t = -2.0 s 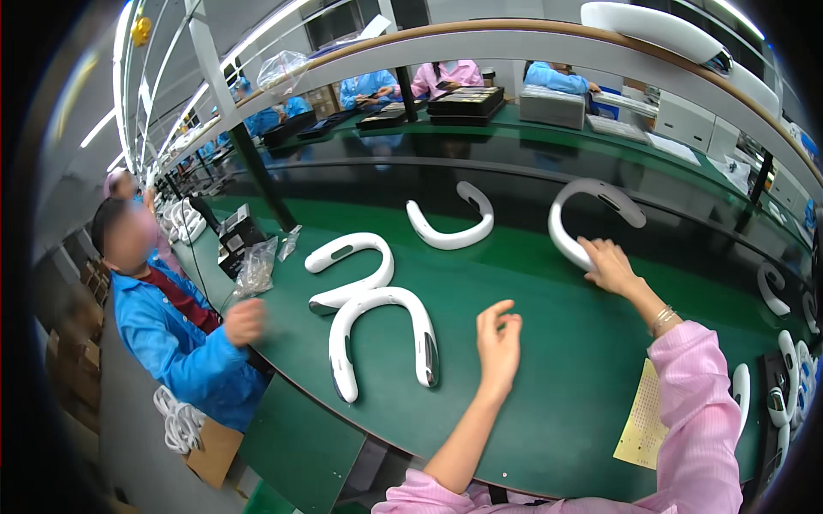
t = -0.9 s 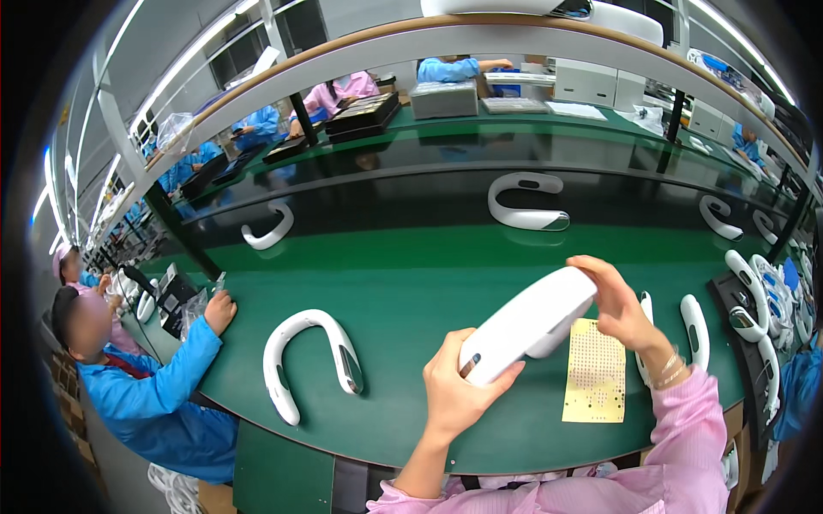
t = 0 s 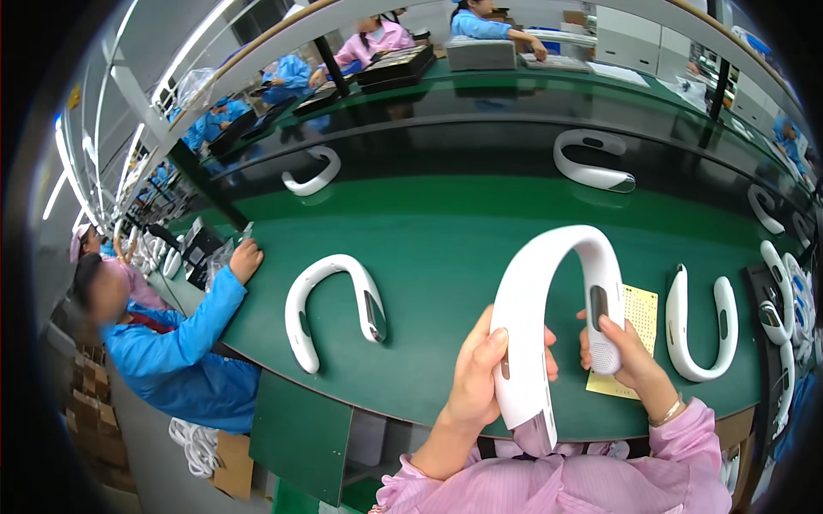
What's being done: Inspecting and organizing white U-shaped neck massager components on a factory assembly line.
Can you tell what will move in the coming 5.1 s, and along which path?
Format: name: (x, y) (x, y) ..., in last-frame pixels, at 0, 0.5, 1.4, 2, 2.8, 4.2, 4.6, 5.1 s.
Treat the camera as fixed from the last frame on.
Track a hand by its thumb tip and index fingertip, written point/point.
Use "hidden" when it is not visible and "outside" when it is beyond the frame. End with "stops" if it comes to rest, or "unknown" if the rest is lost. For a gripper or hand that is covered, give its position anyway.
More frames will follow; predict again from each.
white U-shaped neck massager: (572, 238) (560, 235) (501, 256) (563, 262) (513, 400) (461, 228) (523, 161) (552, 164)
white U-shaped neck massager: (332, 164) (332, 164) (332, 164) (332, 164) (332, 164) (332, 164) (332, 164) (453, 182)
left hand: (496, 327)/(528, 308) (501, 312)/(529, 298) (458, 313)/(447, 296) (470, 320)/(491, 310) (439, 292)/(476, 300) (455, 254)/(448, 243) (481, 269)/(483, 268) (471, 260)/(462, 248)
right hand: (602, 319)/(583, 317) (589, 315)/(571, 322) (603, 333)/(585, 300) (588, 329)/(586, 297) (603, 255)/(596, 262) (538, 309)/(528, 288) (501, 203)/(481, 180) (456, 198)/(454, 185)

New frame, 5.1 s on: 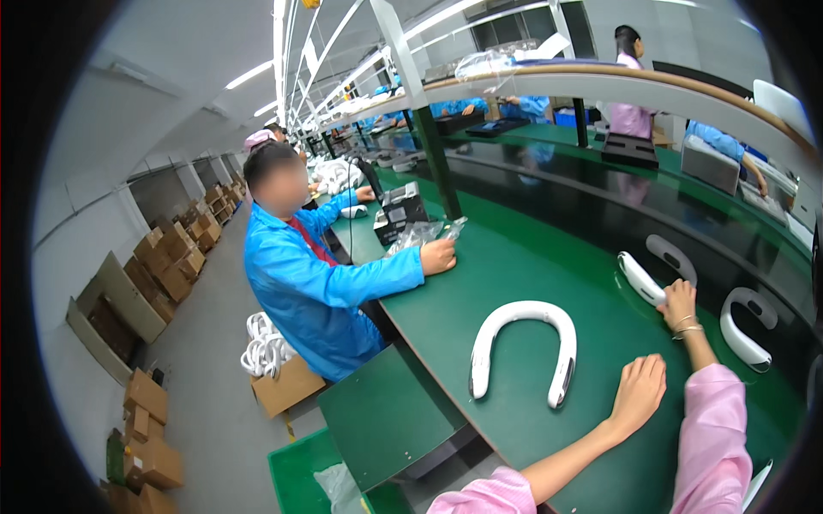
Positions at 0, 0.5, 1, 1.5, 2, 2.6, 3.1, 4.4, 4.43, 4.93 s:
white U-shaped neck massager: (679, 298) (741, 392) (778, 410) (780, 414) (782, 419) (783, 422) (782, 419) hidden hidden (733, 501)
left hand: (661, 377)/(661, 363) (687, 454)/(691, 415) (677, 456)/(699, 448) (684, 451)/(699, 448) (698, 452)/(707, 453) (699, 469)/(704, 462) (655, 436)/(677, 429) (659, 494)/(664, 435) (660, 473)/(666, 434) (655, 397)/(670, 414)
right hand: (662, 308)/(667, 295) (720, 448)/(746, 408) (727, 475)/(699, 470) (722, 477)/(695, 476) (719, 475)/(687, 478) (718, 475)/(687, 477) (721, 485)/(708, 473) (747, 480)/(757, 456) (753, 474)/(753, 457) (749, 453)/(739, 448)

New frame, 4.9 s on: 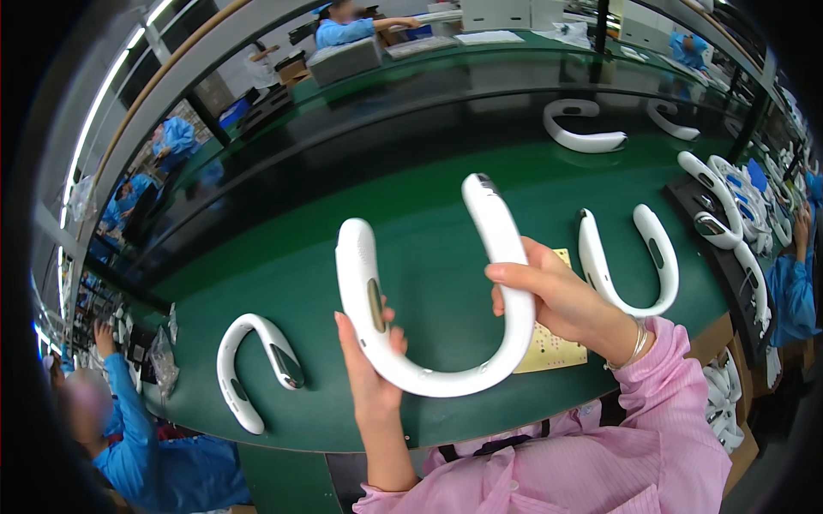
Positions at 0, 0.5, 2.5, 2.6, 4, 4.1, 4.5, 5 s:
white U-shaped neck massager: (450, 383) (325, 331) (449, 135) stops
white U-shaped neck massager: (647, 310) (647, 310) (568, 270) (560, 268) (443, 229) (444, 230) (445, 232) (418, 238)
left hand: (332, 315)/(380, 303) (387, 325)/(376, 318) (491, 372)/(479, 324) (484, 383)/(468, 338) (382, 336)/(422, 302) (382, 337)/(423, 302) (388, 339)/(423, 305) (334, 335)/(343, 300)
right hand: (492, 264)/(490, 260) (549, 225)/(468, 294) (558, 356)/(531, 330) (549, 357)/(519, 332) (505, 282)/(475, 290) (503, 282)/(472, 292) (503, 285)/(469, 296) (515, 283)/(490, 270)

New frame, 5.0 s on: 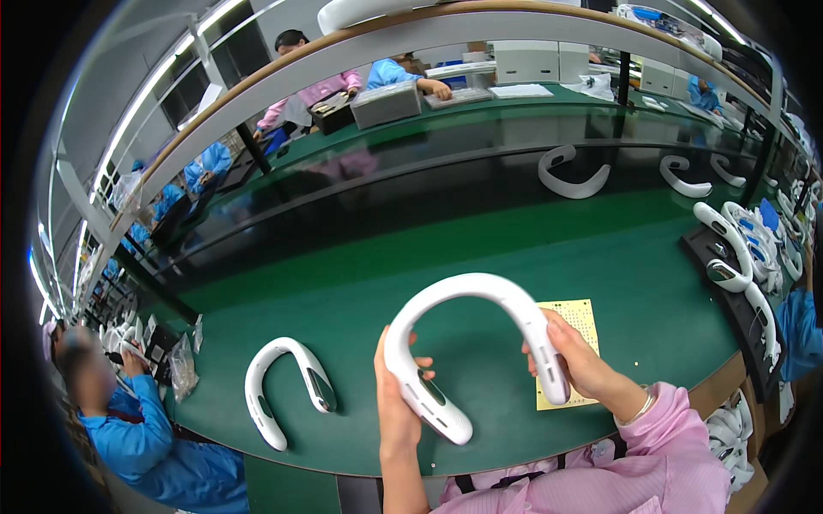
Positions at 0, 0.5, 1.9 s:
white U-shaped neck massager: (465, 284) (408, 305) (456, 407)
left hand: (383, 363)/(389, 334) (429, 349)/(435, 334) (352, 362)/(393, 341)
right hand: (547, 326)/(524, 316) (484, 375)/(455, 332) (510, 282)/(494, 302)

